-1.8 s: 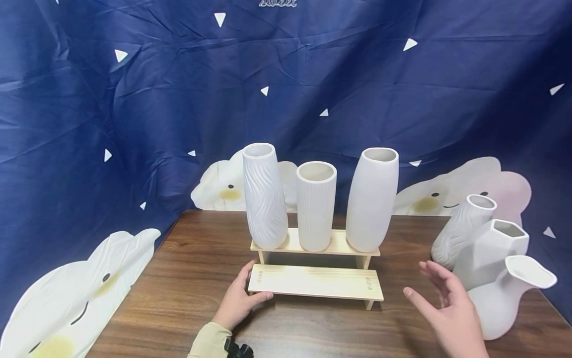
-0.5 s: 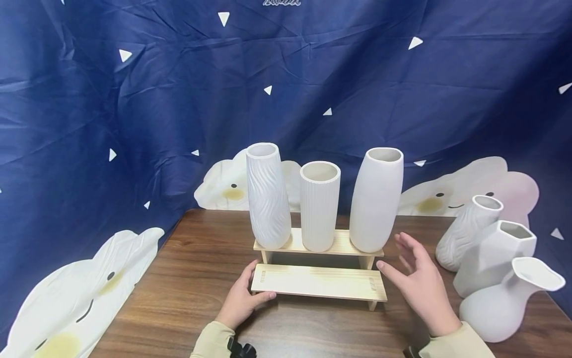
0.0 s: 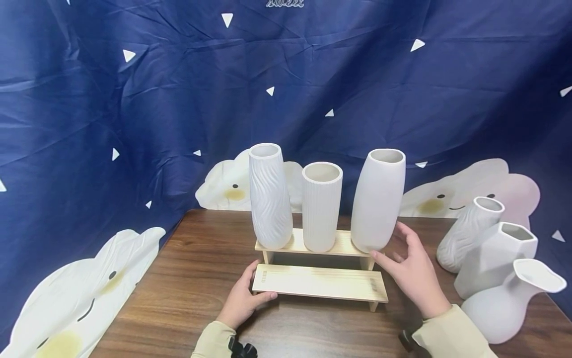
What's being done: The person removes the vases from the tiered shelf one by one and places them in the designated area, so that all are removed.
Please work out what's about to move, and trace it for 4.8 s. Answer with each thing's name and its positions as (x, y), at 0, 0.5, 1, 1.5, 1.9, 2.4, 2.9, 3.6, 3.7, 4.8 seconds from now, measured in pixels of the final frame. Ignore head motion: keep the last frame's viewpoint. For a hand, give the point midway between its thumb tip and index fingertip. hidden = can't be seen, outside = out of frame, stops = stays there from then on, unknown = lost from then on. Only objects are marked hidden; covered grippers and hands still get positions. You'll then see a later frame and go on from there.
smooth white barrel-shaped vase: (378, 201) (379, 200) (378, 201) (379, 201) (380, 203) (382, 206) (382, 206) (393, 204) (396, 203) (413, 201)
right hand: (390, 235) (382, 226) (382, 220) (381, 220) (382, 222) (383, 224) (383, 225) (390, 224) (392, 223) (405, 221)

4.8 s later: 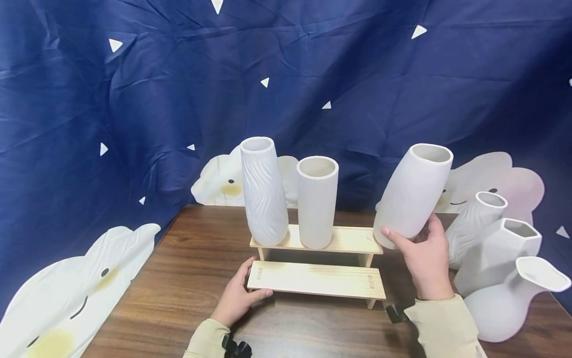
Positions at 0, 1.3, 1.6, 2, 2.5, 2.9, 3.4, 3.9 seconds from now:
smooth white barrel-shaped vase: (412, 196) (418, 202) (421, 205) (420, 207) (420, 209) (419, 212) stops
right hand: (404, 217) (416, 220) (419, 222) (420, 224) (421, 227) (421, 229) (423, 231) (426, 230)

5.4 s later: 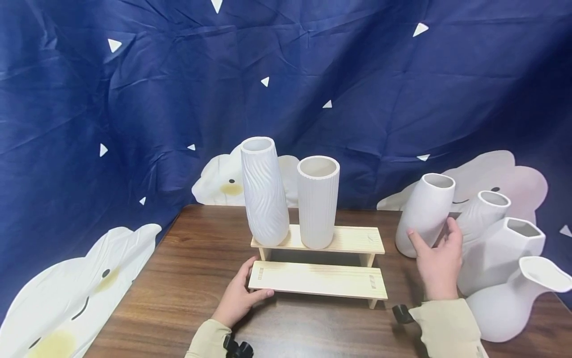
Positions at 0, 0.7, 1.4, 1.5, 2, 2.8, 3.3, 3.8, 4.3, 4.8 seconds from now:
ribbed white cylindrical vase: (318, 203) (318, 203) (318, 203) (318, 203) (318, 203) (319, 202) (320, 203) (323, 203) (329, 205) (335, 205)
right hand: (437, 223) (428, 218) (388, 219) (382, 220) (360, 222) (333, 218) (325, 218) (327, 219) (332, 220) (337, 222)

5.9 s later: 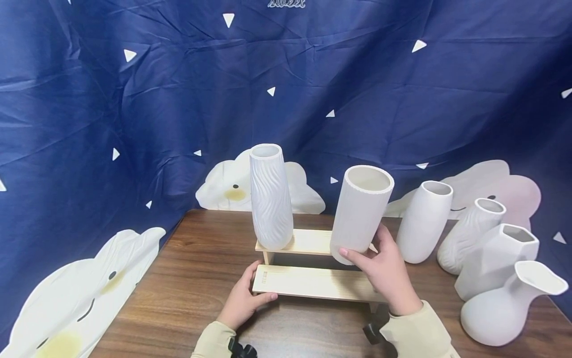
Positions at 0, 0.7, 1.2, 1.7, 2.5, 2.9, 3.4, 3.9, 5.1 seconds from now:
ribbed white cylindrical vase: (360, 215) (374, 216) (382, 216) (392, 216) (411, 215) (412, 217) (413, 219) (419, 220) (434, 222)
right hand: (357, 232) (369, 234) (376, 234) (385, 234) (402, 234) (406, 234) (408, 235) (408, 238) (420, 238)

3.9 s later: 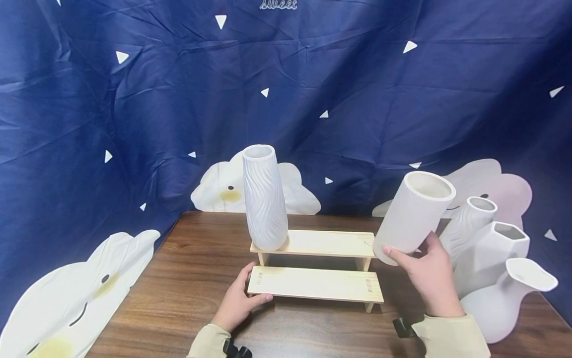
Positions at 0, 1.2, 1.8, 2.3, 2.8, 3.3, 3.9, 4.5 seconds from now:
ribbed white cylindrical vase: (412, 219) (427, 221) (431, 224) (431, 225) (431, 228) (430, 230) (432, 237) (431, 240)
right hand: (402, 237) (414, 237) (420, 239) (422, 240) (423, 244) (424, 246) (425, 250) (426, 255)

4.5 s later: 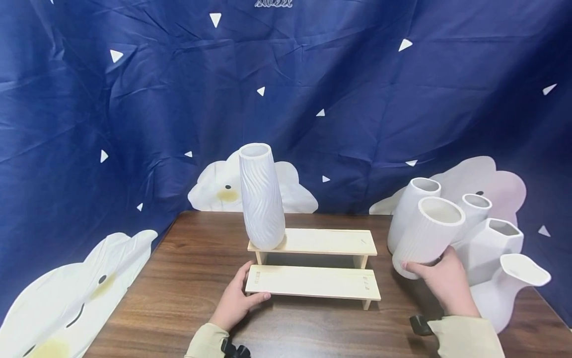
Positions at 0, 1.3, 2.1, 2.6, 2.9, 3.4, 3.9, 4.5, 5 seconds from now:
ribbed white cylindrical vase: (427, 237) (419, 247) stops
right hand: (422, 252) (421, 261) (421, 261) (423, 261) (429, 264) (439, 267) (432, 267) (403, 264) (389, 261)

